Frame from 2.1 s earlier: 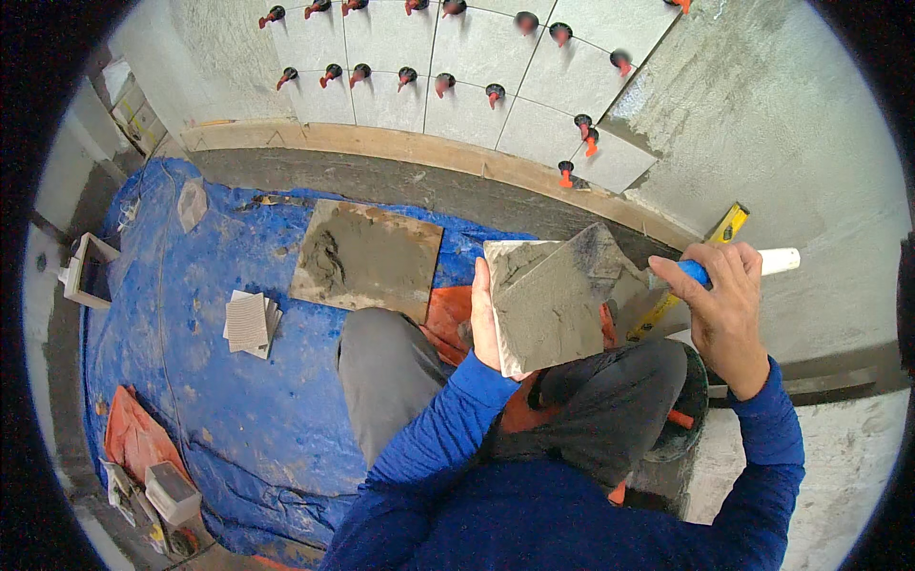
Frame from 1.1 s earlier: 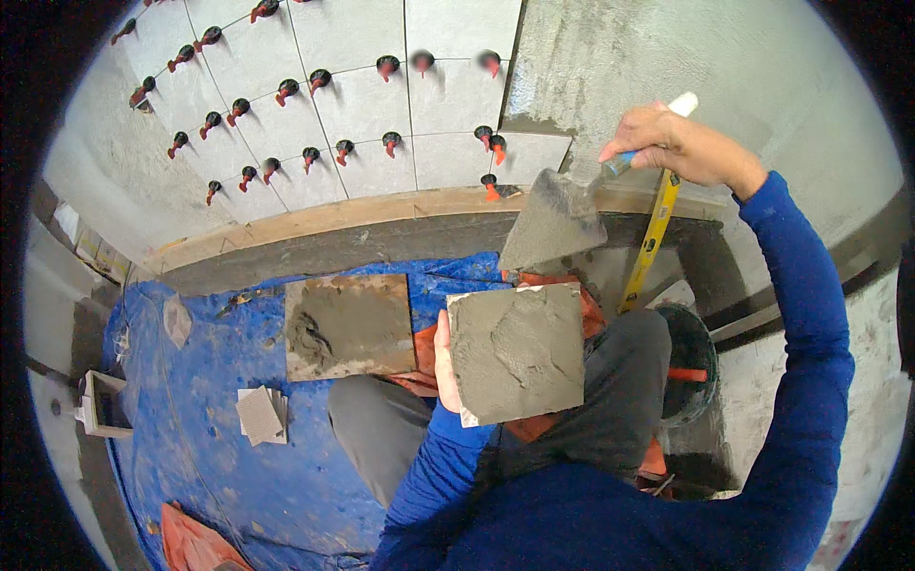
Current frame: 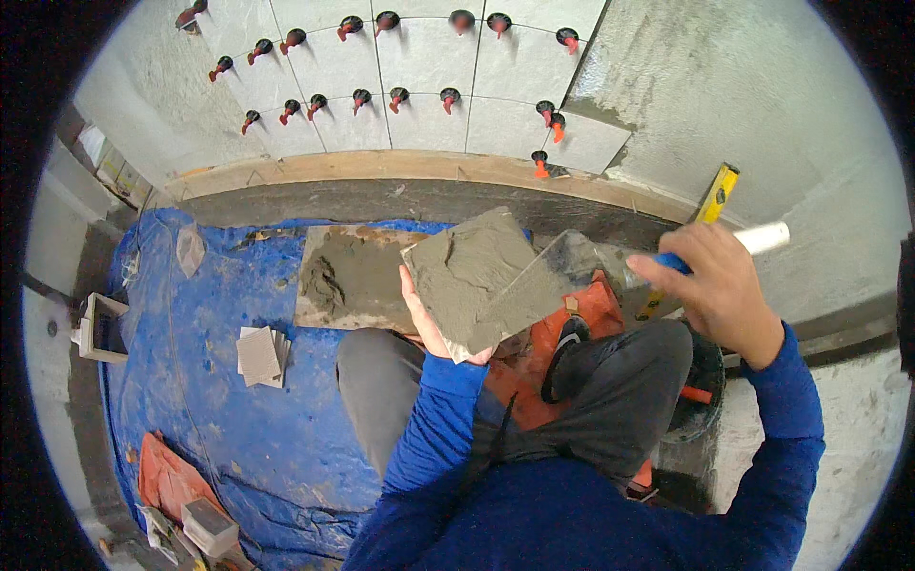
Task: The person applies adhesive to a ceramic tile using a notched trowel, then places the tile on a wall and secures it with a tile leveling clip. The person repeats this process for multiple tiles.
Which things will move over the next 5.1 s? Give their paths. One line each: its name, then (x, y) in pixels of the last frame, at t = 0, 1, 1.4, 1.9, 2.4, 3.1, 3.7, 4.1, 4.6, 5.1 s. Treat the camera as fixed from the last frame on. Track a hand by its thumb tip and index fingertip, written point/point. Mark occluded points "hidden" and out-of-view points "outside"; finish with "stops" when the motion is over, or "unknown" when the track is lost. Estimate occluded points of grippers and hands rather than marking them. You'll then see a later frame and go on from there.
square light-grey ceramic tile with adhesive on its back: (482, 281) (463, 281) (446, 279) (414, 282) (408, 267) (343, 304) (267, 313) (303, 292) (360, 268) (340, 275)
metal trowel with blue and white handle: (622, 268) (640, 232) (571, 264) (536, 318) (474, 358) (459, 267) (395, 292) (395, 185) (406, 190) (429, 242)
left hand: (402, 269)/(456, 235) (372, 287)/(421, 238) (358, 293)/(401, 237) (356, 296)/(384, 237) (351, 309)/(383, 248) (270, 315)/(298, 264) (211, 347)/(226, 296) (234, 306)/(263, 256) (282, 270)/(323, 224) (275, 287)/(309, 235)
right hand: (674, 283)/(639, 263) (699, 261)/(677, 216) (615, 259)/(599, 241) (573, 315)/(557, 344) (509, 369)/(468, 388) (507, 272)/(473, 261) (405, 288)/(406, 290) (424, 213)/(421, 186) (471, 201)/(437, 178) (498, 275)/(467, 245)

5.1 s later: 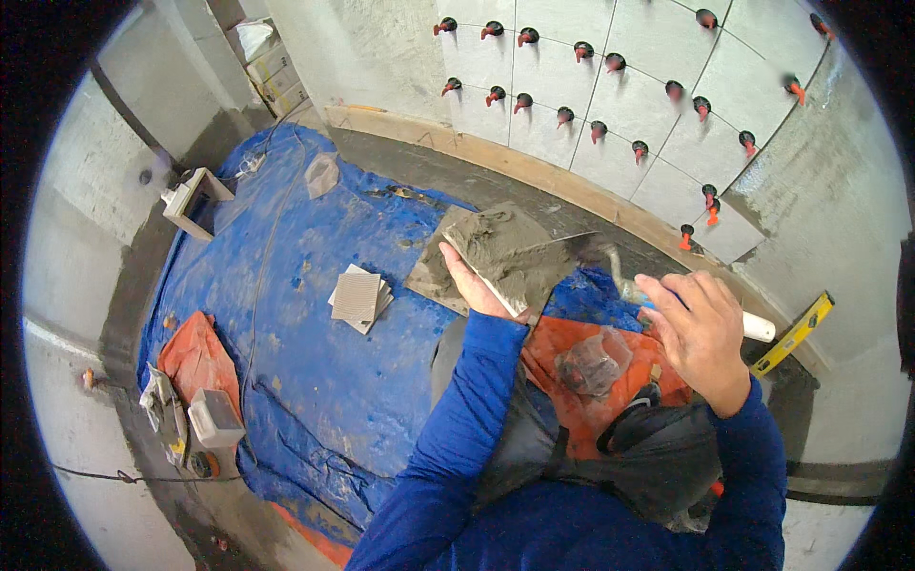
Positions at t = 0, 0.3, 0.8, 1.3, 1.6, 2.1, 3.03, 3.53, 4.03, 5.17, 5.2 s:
square light-grey ceramic tile with adhesive on its back: (508, 258) (506, 261) (503, 258) (520, 255) (528, 254) (523, 248) (513, 255) (482, 251) (463, 254) (550, 269) (557, 271)
metal trowel with blue and white handle: (615, 266) (627, 267) (605, 288) (620, 255) (625, 266) (642, 286) (620, 257) (620, 249) (602, 223) (531, 343) (531, 343)
left hand: (443, 241)/(492, 212) (441, 243)/(486, 214) (453, 242)/(488, 211) (463, 234)/(491, 200) (471, 231)/(501, 199) (453, 241)/(493, 201) (447, 242)/(492, 205) (408, 244)/(450, 208) (406, 240)/(432, 206) (478, 237)/(520, 213) (493, 239)/(534, 216)
right hand: (654, 314)/(645, 281) (668, 310)/(650, 271) (647, 329)/(625, 291) (649, 302)/(644, 262) (664, 298)/(660, 266) (666, 326)/(659, 287) (651, 297)/(644, 260) (667, 254)/(649, 246) (623, 282)/(624, 246) (617, 281)/(619, 254) (627, 288)/(631, 262)

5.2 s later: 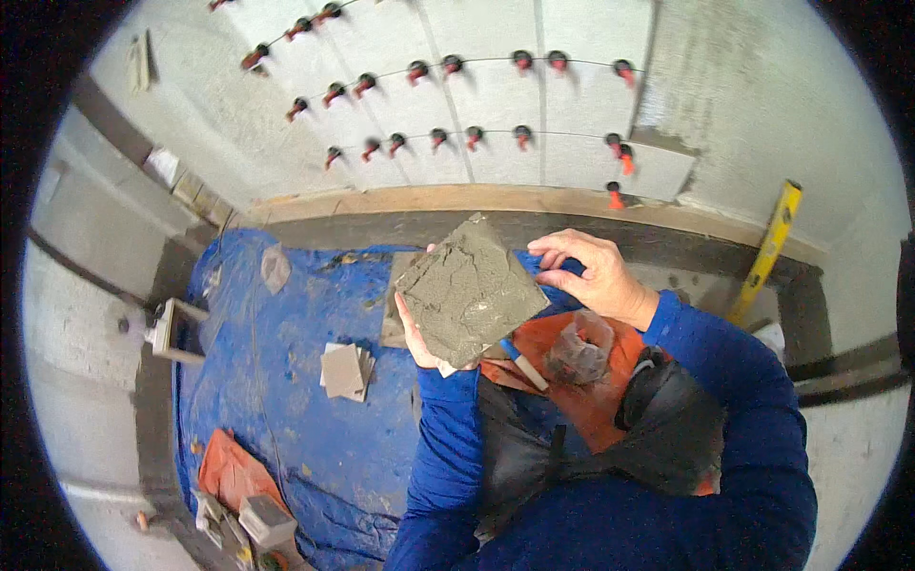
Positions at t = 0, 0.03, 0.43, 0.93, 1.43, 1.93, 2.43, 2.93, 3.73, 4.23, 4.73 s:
square light-grey ceramic tile with adhesive on its back: (470, 293) (479, 292) (587, 264) (625, 209) (632, 209) (626, 202) (641, 207) (646, 229) (640, 209) (708, 173) (733, 180)
left hand: (390, 293)/(422, 252) (404, 289)/(436, 249) (514, 244)/(552, 220) (559, 192)/(604, 198) (579, 211)/(607, 230) (565, 208)/(598, 234) (579, 210)/(608, 230) (594, 239)/(626, 247) (580, 198)/(594, 215) (669, 153)/(661, 166) (707, 174)/(696, 159)
right hand: (540, 278)/(529, 251) (551, 281)/(541, 255) (652, 270)/(658, 254) (707, 231)/(718, 220) (693, 218)/(699, 222) (687, 212)/(689, 213) (698, 213)/(701, 214) (694, 221)/(702, 229) (695, 201)/(683, 217) (757, 199)/(730, 209) (765, 210)/(738, 216)

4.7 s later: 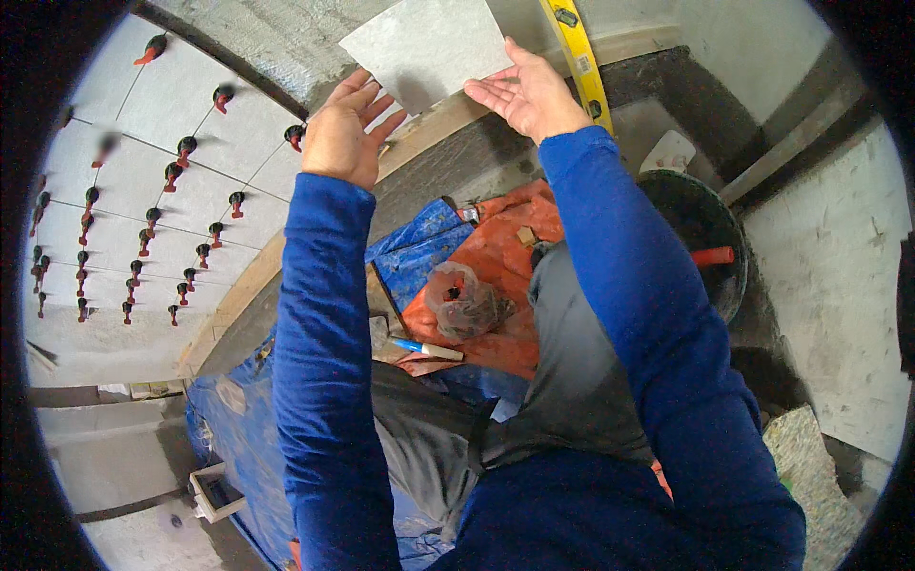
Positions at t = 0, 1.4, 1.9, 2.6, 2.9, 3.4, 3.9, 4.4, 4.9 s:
square light-grey ceramic tile with adhesive on its back: (430, 49) (407, 12) outside (434, 25) (447, 39) (444, 59) (439, 74) stops
left hand: (370, 83)/(369, 74) (426, 35)/(319, 31) (435, 34)/outside (411, 68)/(353, 46) (420, 82)/(381, 63) (433, 106)/(397, 85) (430, 116)/(396, 94) (440, 116)/(397, 94) (442, 115)/(396, 94)
right hand: (507, 37)/(491, 70) (497, 37)/(456, 58) (495, 47)/(449, 47) (520, 40)/(487, 65) (525, 42)/(502, 68) (505, 52)/(487, 77) (491, 60)/(477, 79) (489, 63)/(491, 72) (489, 63)/(490, 68)

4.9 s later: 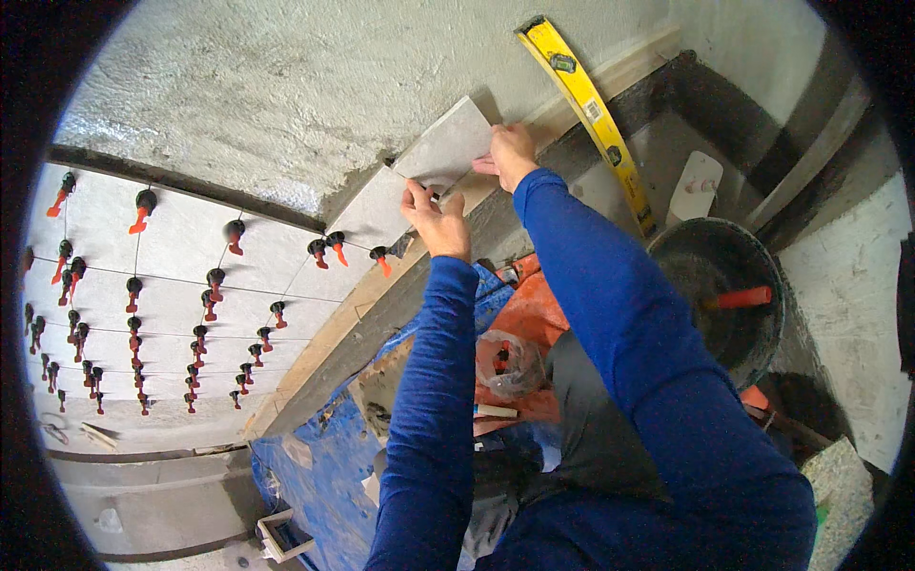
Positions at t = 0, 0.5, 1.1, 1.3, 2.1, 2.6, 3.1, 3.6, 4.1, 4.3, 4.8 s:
left hand: (458, 196)/(408, 178) (460, 194)/(409, 177) (421, 230)/(391, 206) (381, 343)/(362, 317) (388, 400)/(372, 380) (397, 392)/(382, 371) (406, 398)/(390, 376) stops
right hand: (494, 124)/(498, 126) (482, 129)/(483, 133) (448, 139)/(477, 96) (449, 141)/(484, 94) (479, 100)/(491, 95) (506, 135)/(518, 125) (493, 136)/(507, 122) (486, 135)/(498, 122) (448, 122)/(441, 113) (433, 133)/(425, 128) (436, 135)/(426, 122)

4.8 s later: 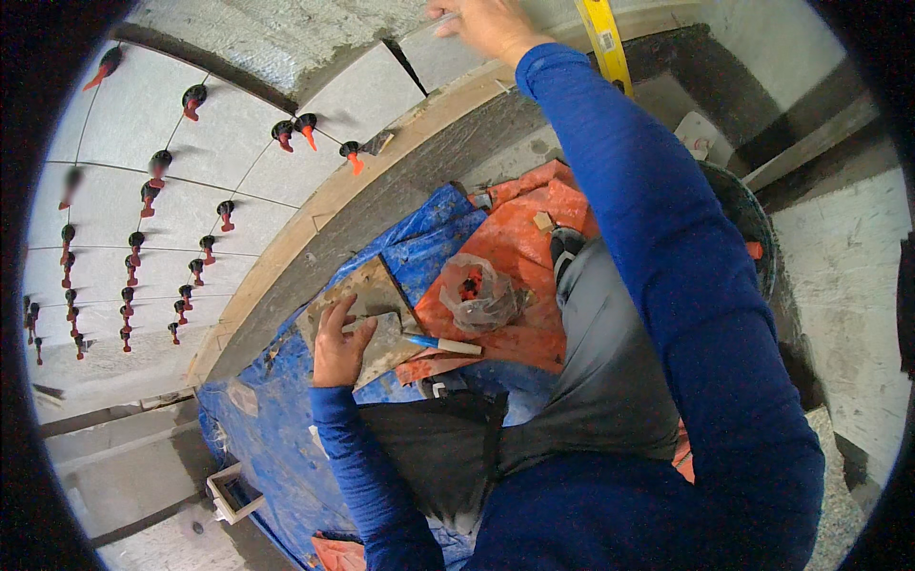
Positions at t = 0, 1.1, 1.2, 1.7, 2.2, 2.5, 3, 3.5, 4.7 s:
square light-grey ceramic tile with adhesive on its back: (446, 50) (515, 18) (514, 18) (523, 16) (510, 16) (511, 14) (518, 17) (539, 13) (520, 15)
left hand: (371, 323)/(354, 296) (382, 319)/(366, 289) (382, 319)/(366, 290) (382, 318)/(366, 288) (383, 319)/(366, 289) (382, 319)/(366, 287) (384, 318)/(367, 289) (387, 317)/(368, 289) (394, 312)/(379, 282)
right hand: (443, 27)/(436, 12) outside outside (563, 0)/outside outside outside outside (583, 10)/(588, 3) (568, 8)/(567, 2)

